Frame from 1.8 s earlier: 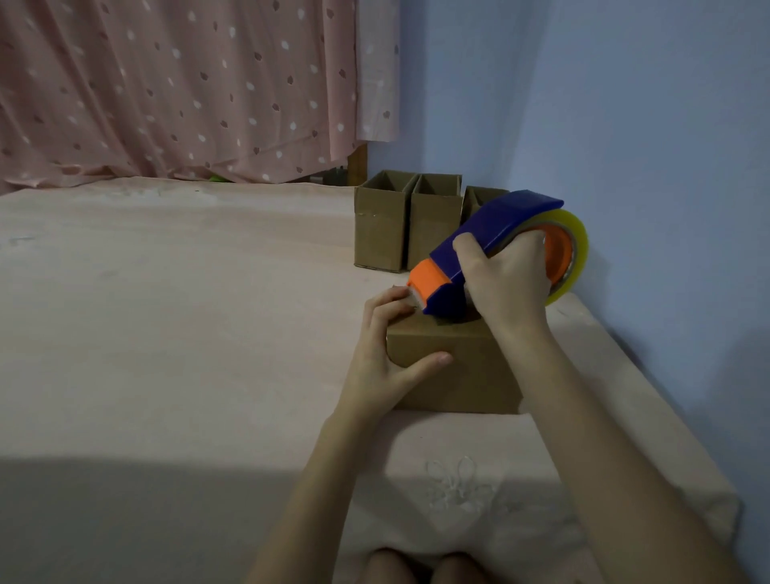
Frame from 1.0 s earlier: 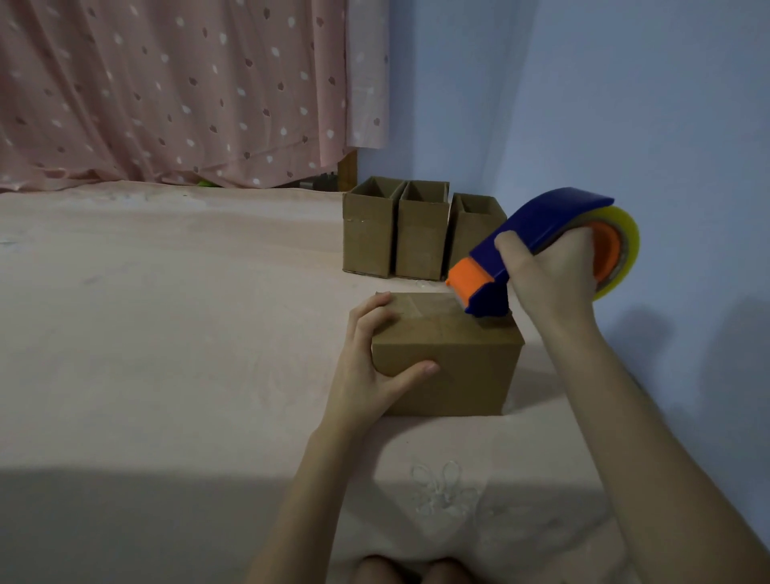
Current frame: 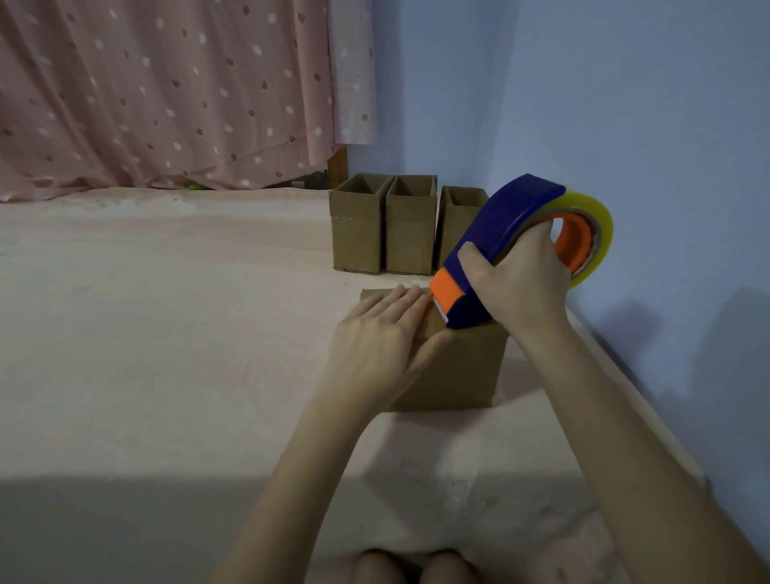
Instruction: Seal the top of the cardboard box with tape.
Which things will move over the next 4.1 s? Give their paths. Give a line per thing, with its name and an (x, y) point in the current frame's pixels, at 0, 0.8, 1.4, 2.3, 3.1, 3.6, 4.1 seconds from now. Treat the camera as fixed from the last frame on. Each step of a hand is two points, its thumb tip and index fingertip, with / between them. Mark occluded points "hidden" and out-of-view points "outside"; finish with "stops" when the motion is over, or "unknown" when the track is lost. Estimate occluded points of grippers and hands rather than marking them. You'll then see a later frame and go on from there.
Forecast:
blue and orange tape dispenser with yellow roll: (523, 238) (597, 249) (576, 287) (542, 287) (585, 291) (550, 273) (559, 282)
closed brown cardboard box: (436, 353) (437, 347) (430, 348) (381, 349) stops
left hand: (449, 327)/(422, 298) (455, 352)/(424, 299) (449, 352)/(422, 308) (469, 348)/(445, 278) (474, 349)/(473, 287) stops
right hand: (462, 241)/(501, 211) (580, 223)/(589, 226) (555, 267)/(574, 258) (531, 257)/(556, 259) (554, 276)/(582, 262) (503, 268)/(547, 250) (504, 281)/(547, 256)

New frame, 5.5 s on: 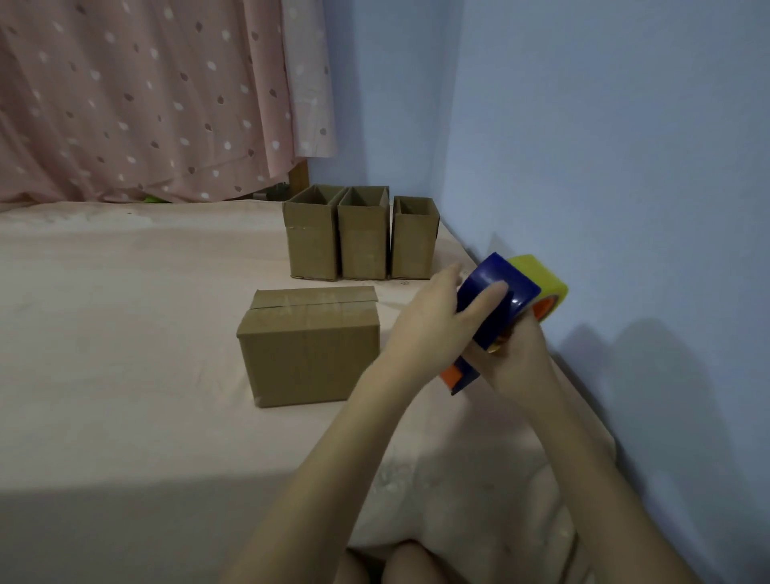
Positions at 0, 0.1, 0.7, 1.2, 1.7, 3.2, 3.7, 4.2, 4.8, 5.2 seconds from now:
blue and orange tape dispenser with yellow roll: (505, 307) (503, 314) (481, 308) (477, 337) stops
left hand: (509, 285)/(490, 275) (517, 272)/(495, 302) (503, 348)/(485, 329) (474, 385)/(472, 353) (466, 389)/(459, 338) (346, 304)/(348, 303) (346, 305)/(347, 302) (348, 306)/(349, 308) (238, 281)/(243, 251) (259, 305)/(277, 319)
right hand: (449, 334)/(474, 287) (449, 348)/(471, 297) (498, 353)/(508, 325) (485, 386)/(486, 353) (490, 391)/(484, 345) (384, 324)/(381, 319) (392, 327)/(385, 325) (378, 302)/(380, 291) (396, 325)/(396, 312) (347, 367)/(368, 349)

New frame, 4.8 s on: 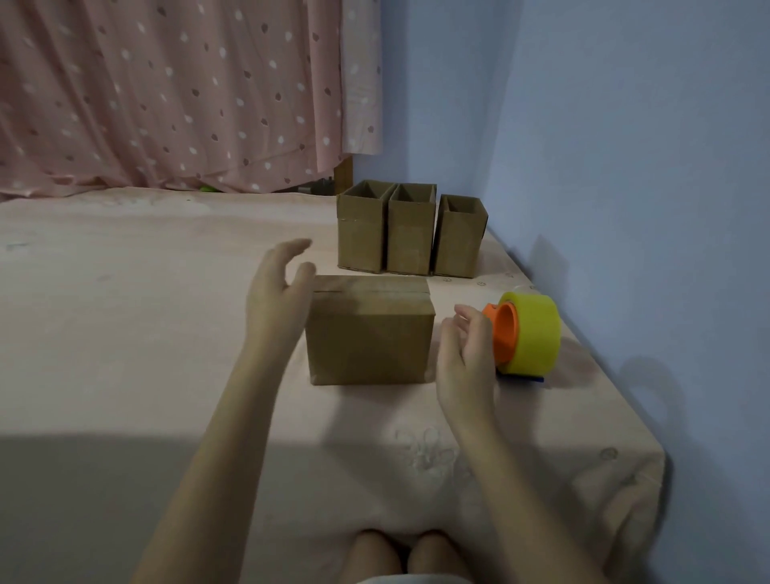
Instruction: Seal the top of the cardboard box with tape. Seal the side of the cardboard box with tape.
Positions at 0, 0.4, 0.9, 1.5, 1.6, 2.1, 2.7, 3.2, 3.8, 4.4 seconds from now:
blue and orange tape dispenser with yellow roll: (523, 336) (523, 336) (523, 336) (523, 336) (523, 336) (523, 336) (523, 335) (628, 310) (596, 322) (564, 293)
closed brown cardboard box: (369, 329) (377, 331) (404, 322) (427, 328) (426, 328) (433, 326) (432, 323) (427, 316) stops
left hand: (306, 262)/(310, 236) (321, 287)/(332, 303) (378, 338)/(365, 318) (408, 362)/(392, 309) (415, 356)/(384, 303) (431, 339)/(406, 291) (432, 336)/(406, 288) (565, 353)/(545, 295) (583, 293)/(585, 279) (429, 283)/(435, 293)
right hand: (450, 315)/(449, 303) (400, 352)/(419, 337) (394, 355)/(438, 301) (436, 360)/(453, 301) (442, 357)/(467, 303) (559, 390)/(548, 351) (511, 378)/(516, 354) (643, 302)/(631, 295) (562, 323)/(590, 284) (574, 285)/(580, 262)

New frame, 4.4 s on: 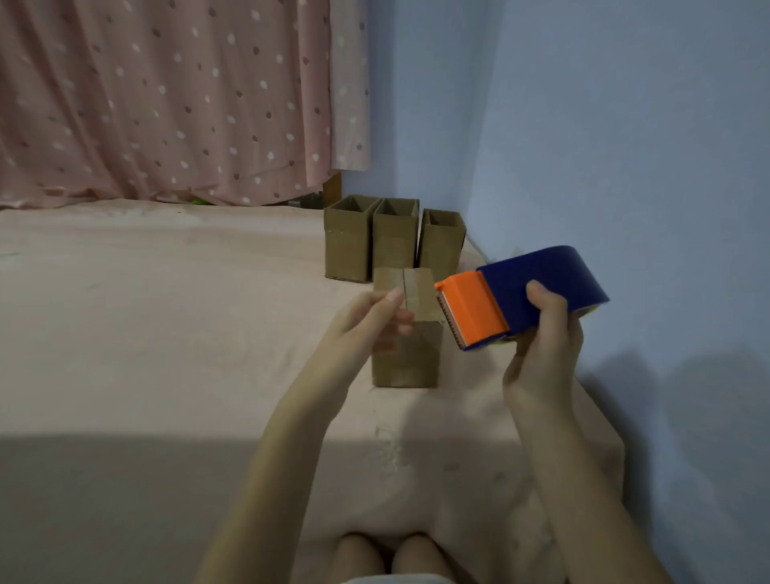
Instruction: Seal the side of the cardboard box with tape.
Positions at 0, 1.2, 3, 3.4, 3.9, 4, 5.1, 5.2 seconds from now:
blue and orange tape dispenser with yellow roll: (520, 296) (503, 311) hidden (490, 313) (513, 262) (504, 256) (471, 248) (469, 250)
left hand: (402, 287)/(409, 298) (413, 311)/(413, 333) unknown
right hand: (527, 289)/(534, 269) (512, 280)/(524, 281) unknown

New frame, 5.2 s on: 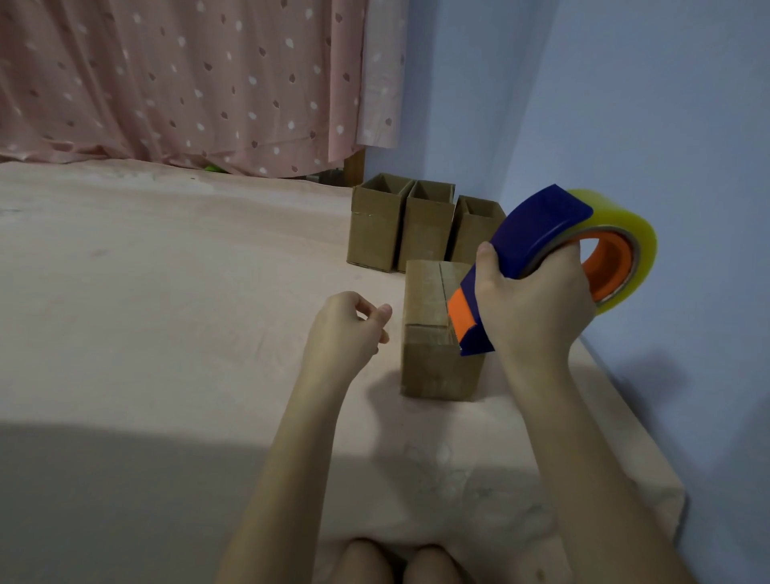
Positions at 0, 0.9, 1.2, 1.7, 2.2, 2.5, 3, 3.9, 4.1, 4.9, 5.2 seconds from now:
blue and orange tape dispenser with yellow roll: (549, 255) (546, 256) (547, 257) (545, 258) (547, 259) (547, 261) (548, 262) (594, 284) (596, 288) (594, 286) (593, 308)
left hand: (383, 299)/(377, 318) (397, 313)/(397, 319) (400, 322)/(401, 351) (381, 334)/(395, 333) (431, 332)/(420, 296) (445, 338)/(439, 309) (418, 317)/(420, 297) (448, 349)/(438, 325) (446, 346)/(438, 326) (493, 351)/(475, 324) (488, 358)/(470, 330)
right hand: (483, 243)/(533, 225) (483, 243)/(533, 219) (481, 245)/(528, 224) (482, 245)/(524, 229) (483, 247)/(526, 230) (485, 248)/(527, 231) (486, 247)/(526, 232) (578, 248)/(612, 251) (580, 251)/(614, 252) (556, 255)/(605, 250) (579, 268)/(610, 274)

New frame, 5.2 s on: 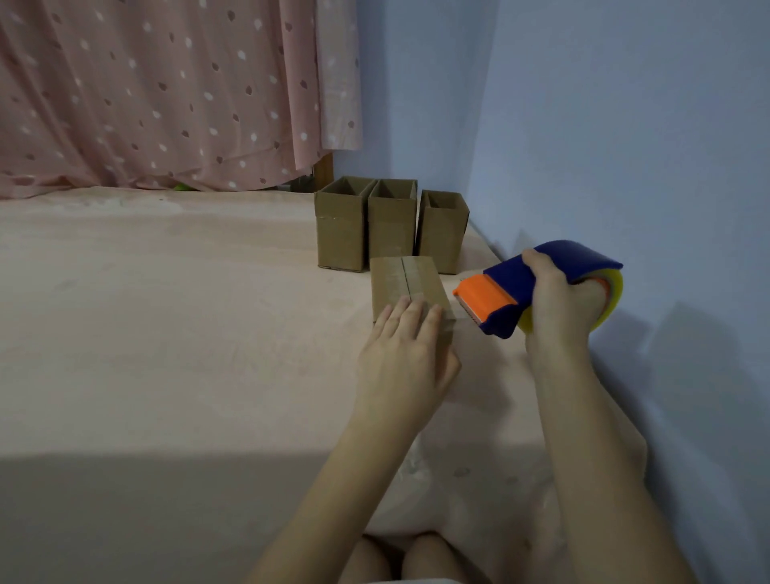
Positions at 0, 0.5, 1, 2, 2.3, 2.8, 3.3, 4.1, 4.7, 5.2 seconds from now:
blue and orange tape dispenser with yellow roll: (541, 284) (552, 275) (580, 270) (546, 318) (563, 297) (578, 298) (571, 293) (512, 341) (535, 340) (535, 340)
closed brown cardboard box: (410, 317) (413, 315) (411, 314) (407, 315) (408, 307) (412, 322) (412, 322) (412, 322) (412, 322) (400, 329)
left hand: (446, 343)/(430, 319) (449, 370)/(434, 316) (442, 367)/(430, 316) (443, 369)/(429, 318) (448, 308)/(437, 318) (588, 268)/(569, 279) (552, 326)/(542, 293) (510, 396)/(505, 382) (366, 332)/(377, 316) (348, 309)/(368, 286)
right hand: (523, 248)/(554, 251) (539, 241)/(573, 243) (561, 234)/(587, 243) (503, 299)/(522, 301) (525, 278)/(562, 269) (527, 314)/(547, 280) (536, 330)/(558, 313) (531, 391)/(515, 355) (473, 293)/(453, 282) (448, 305)/(432, 294)

